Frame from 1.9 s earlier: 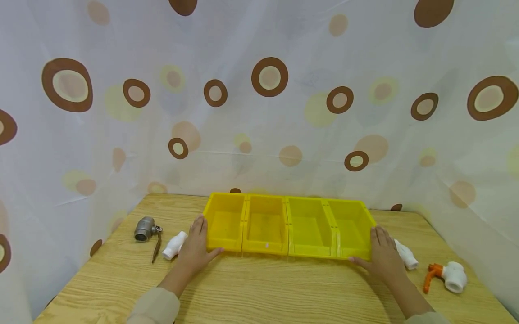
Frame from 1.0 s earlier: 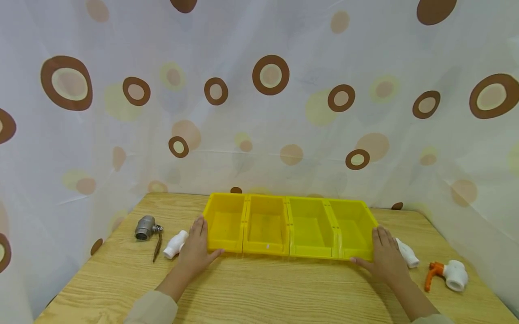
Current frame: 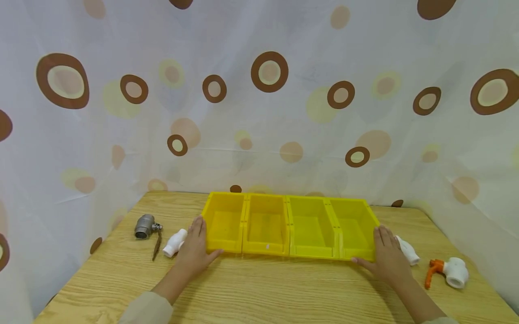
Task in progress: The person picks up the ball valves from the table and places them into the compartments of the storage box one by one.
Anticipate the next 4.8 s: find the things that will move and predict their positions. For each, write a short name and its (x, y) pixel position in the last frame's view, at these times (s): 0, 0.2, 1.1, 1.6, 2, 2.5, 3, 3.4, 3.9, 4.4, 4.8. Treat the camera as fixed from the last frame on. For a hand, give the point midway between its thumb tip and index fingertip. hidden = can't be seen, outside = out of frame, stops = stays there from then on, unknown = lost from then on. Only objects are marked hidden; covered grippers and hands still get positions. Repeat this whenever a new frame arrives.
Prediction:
left hand: (221, 233) (221, 233) (220, 234) (219, 235) (219, 236) (219, 236) (218, 238) (219, 239) stops

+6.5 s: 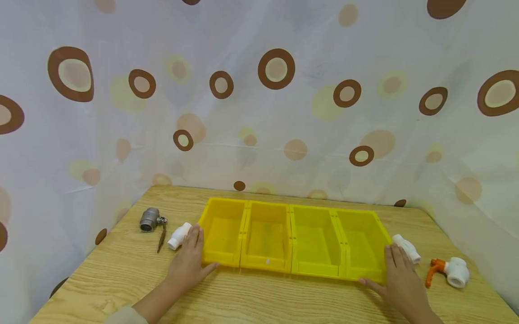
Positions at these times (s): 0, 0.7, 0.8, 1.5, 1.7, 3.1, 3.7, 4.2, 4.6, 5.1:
yellow four-compartment storage box: (292, 238) (291, 240) (291, 240) (291, 243) (292, 243) (294, 251) (295, 253) (296, 255) stops
left hand: (218, 243) (218, 246) (217, 246) (216, 249) (216, 249) (216, 256) (215, 259) (215, 263) stops
right hand: (374, 259) (375, 260) (375, 261) (377, 265) (378, 265) (383, 273) (385, 275) (386, 277) (388, 280) (390, 280)

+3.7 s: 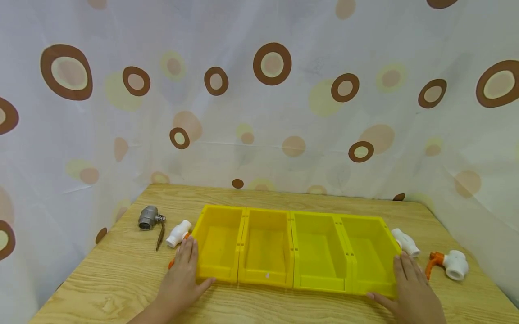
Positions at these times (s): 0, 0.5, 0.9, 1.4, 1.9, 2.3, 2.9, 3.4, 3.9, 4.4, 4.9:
left hand: (214, 257) (214, 260) (214, 262) (214, 264) (215, 262) (212, 254) (188, 234) (188, 229) (192, 228) (193, 229) (197, 225)

